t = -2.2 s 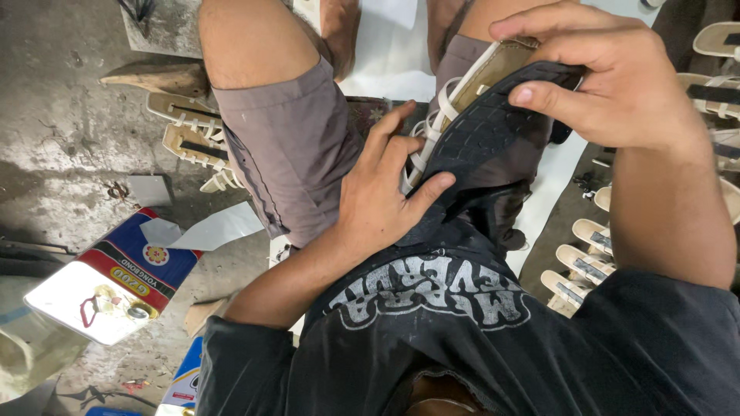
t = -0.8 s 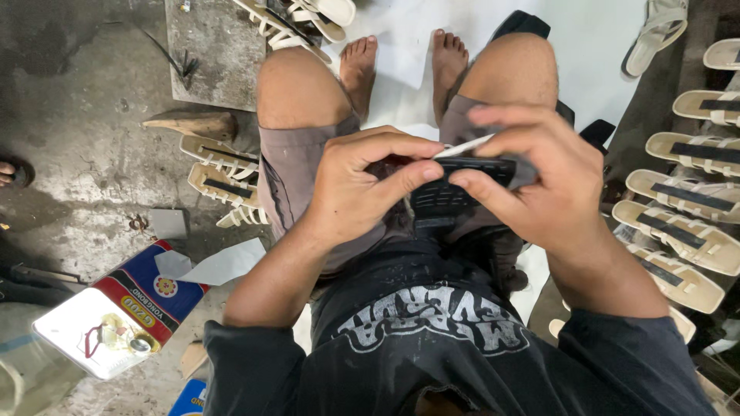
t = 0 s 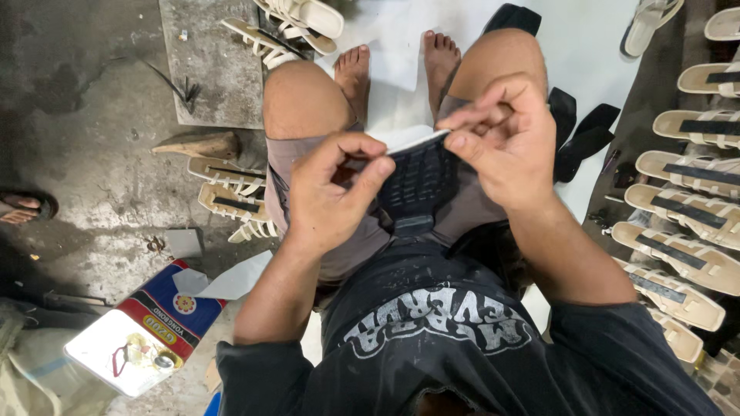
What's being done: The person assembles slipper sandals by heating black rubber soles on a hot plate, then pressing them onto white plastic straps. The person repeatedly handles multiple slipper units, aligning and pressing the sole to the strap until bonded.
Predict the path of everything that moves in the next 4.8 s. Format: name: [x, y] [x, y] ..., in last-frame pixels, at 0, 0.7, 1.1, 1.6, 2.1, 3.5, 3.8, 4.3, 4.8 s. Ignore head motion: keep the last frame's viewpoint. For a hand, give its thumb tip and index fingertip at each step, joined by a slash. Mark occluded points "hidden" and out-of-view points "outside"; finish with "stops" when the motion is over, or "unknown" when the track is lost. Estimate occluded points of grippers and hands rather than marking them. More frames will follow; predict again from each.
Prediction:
white strappy sandal with black sole: [413, 179] [412, 138] [436, 146] [453, 136] [543, 170] [455, 162] [451, 166] [467, 102] [447, 100]
left hand: [378, 159]/[368, 144] [481, 179]/[476, 148] [492, 166]/[481, 154] [489, 159]/[482, 120] [530, 190]/[544, 140] [448, 183]/[423, 150] [445, 196]/[424, 164] [347, 136]/[362, 106] [400, 156]/[402, 112]
right hand: [461, 140]/[485, 109] [487, 175]/[505, 140] [503, 174]/[512, 143] [527, 158]/[523, 128] [607, 173]/[608, 147] [447, 178]/[451, 152] [450, 187]/[455, 167] [473, 233]/[481, 206] [464, 140]/[455, 118]

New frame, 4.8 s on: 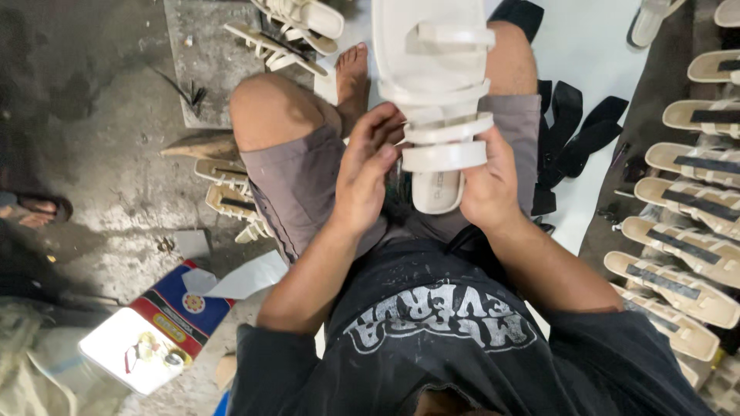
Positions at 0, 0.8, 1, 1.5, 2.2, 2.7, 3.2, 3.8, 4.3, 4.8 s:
white strappy sandal with black sole: [437, 98] [397, 137] [388, 163] [411, 152] [438, 184] [442, 196] [446, 193] [449, 195] [443, 192] [434, 199]
black-handled hammer: hidden hidden hidden hidden [558, 241] [503, 257] [512, 237] [517, 228] [519, 239] [516, 249]
left hand: [391, 154]/[395, 112] [384, 169]/[388, 127] [352, 130]/[364, 109] [408, 166]/[353, 96] [431, 251]/[420, 134] [440, 255]/[426, 143] [432, 244]/[429, 142] [445, 230]/[441, 151] [432, 262]/[429, 142] [414, 271]/[410, 143]
right hand: [453, 137]/[446, 116] [435, 176]/[428, 172] [435, 188]/[429, 187] [440, 224]/[446, 179] [520, 242]/[533, 222] [467, 258]/[471, 248] [476, 247]/[479, 235] [482, 237]/[484, 229] [479, 254]/[481, 242] [479, 270]/[478, 256]

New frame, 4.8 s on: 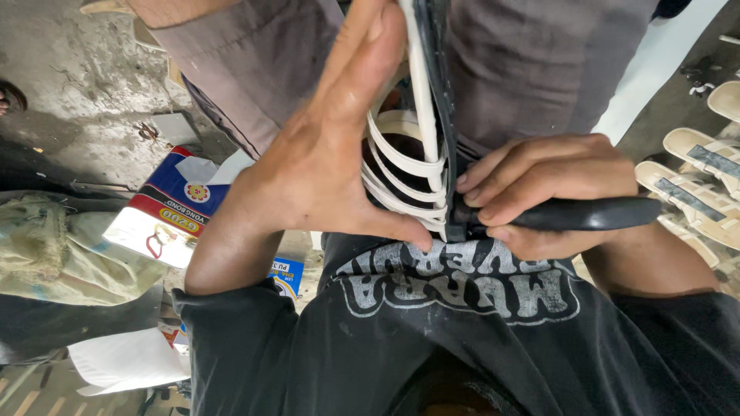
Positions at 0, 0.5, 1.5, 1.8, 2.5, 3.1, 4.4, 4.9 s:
white strappy sandal with black sole: [428, 133] [436, 135] [429, 133] [431, 117] [418, 124] [420, 125] [443, 154] [437, 140]
black-handled hammer: [557, 214] [549, 206] [559, 211] [560, 191] [554, 177] [563, 184] [609, 186] [622, 202]
left hand: [400, 231]/[379, 31] [420, 213]/[388, 77] [409, 210]/[381, 20] [425, 186]/[381, 7] [416, 204]/outside [431, 200]/[361, 5] [453, 208]/[429, 54] [451, 195]/[427, 26]
right hand: [491, 230]/[493, 211] [480, 233]/[477, 214] [490, 221]/[495, 203] [494, 201]/[498, 180] [484, 200]/[483, 180] [480, 215]/[479, 194] [529, 214]/[533, 193] [518, 220]/[514, 195]

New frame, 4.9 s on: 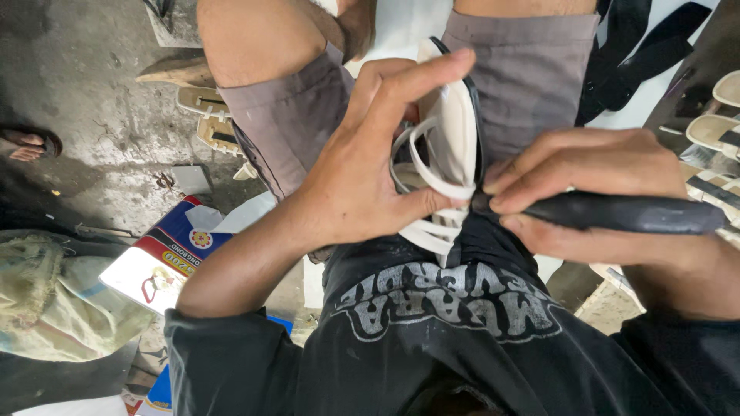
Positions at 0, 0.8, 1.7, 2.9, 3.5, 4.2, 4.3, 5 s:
white strappy sandal with black sole: [451, 156] [458, 146] [443, 130] [418, 184] [416, 172] [431, 172] [436, 176] [441, 167]
black-handled hammer: [599, 211] [620, 185] [606, 137] [526, 222] [534, 217] [527, 210] [530, 222] [545, 208]
left hand: [461, 205]/[447, 71] [471, 172]/[464, 47] [459, 135]/[470, 89] [436, 225]/[455, 176] [443, 243]/[463, 202] [447, 225]/[441, 118] [452, 228]/[446, 121] [444, 219]/[441, 137]
right hand: [516, 228]/[512, 205] [521, 192]/[525, 171] [517, 154]/[519, 131] [477, 232]/[479, 219] [483, 237]/[483, 225] [480, 220]/[484, 208] [479, 228]/[484, 219] [499, 230]/[497, 216]

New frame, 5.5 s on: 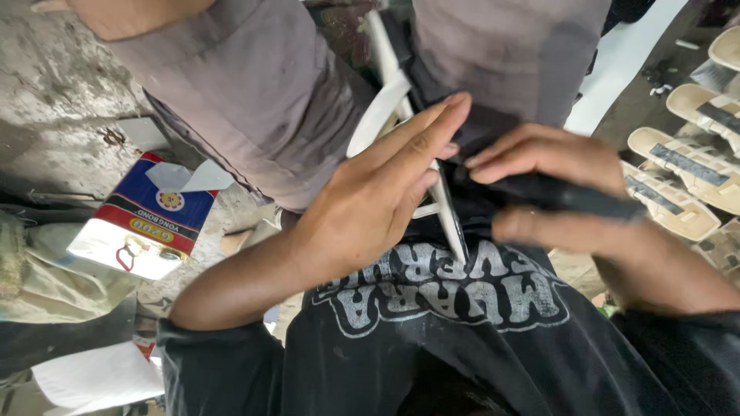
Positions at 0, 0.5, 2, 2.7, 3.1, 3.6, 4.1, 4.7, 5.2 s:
white strappy sandal with black sole: [419, 133] [394, 128] [417, 153] [416, 159] [423, 168] [412, 173] [409, 176] [422, 179] [449, 56]
black-handled hammer: [549, 193] [505, 202] [531, 189] [528, 172] [539, 174] [521, 158] [518, 149] [548, 161] hidden
left hand: [434, 181]/[452, 108] [406, 153]/outside [406, 189]/[370, 34] [413, 185]/[393, 24] [417, 189]/[402, 48] [404, 178]/[387, 51] [397, 163]/[383, 59] [420, 170]/[417, 43] [527, 111]/[736, 113]
right hand: [488, 234]/[482, 180] [465, 229]/[475, 208] [482, 217]/[483, 200] [469, 205]/[471, 191] [466, 208]/[469, 193] [456, 191]/[458, 175] [461, 177]/[464, 161] [482, 184]/[479, 163] [583, 147]/[604, 69]

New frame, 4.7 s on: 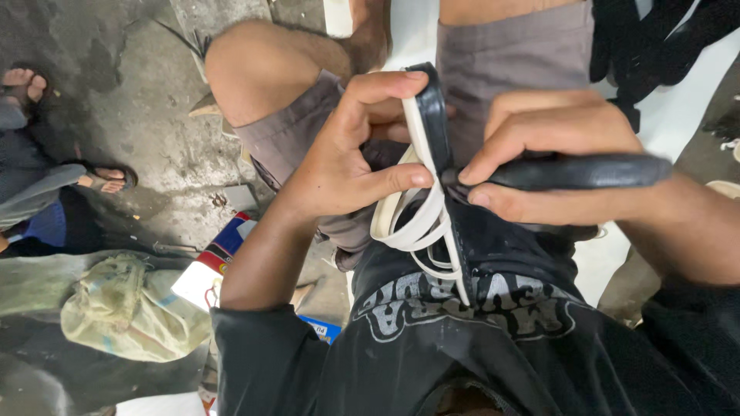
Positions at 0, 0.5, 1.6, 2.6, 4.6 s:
white strappy sandal with black sole: [430, 191] [423, 109] [542, 63] outside outside
black-handled hammer: [561, 173] hidden [517, 175] stops
left hand: [429, 185]/[413, 88] [513, 128]/[662, 103] [446, 97]/[440, 42] outside outside
right hand: [492, 196]/[483, 176] [586, 156]/[590, 87] [540, 114]/[529, 108] outside unknown

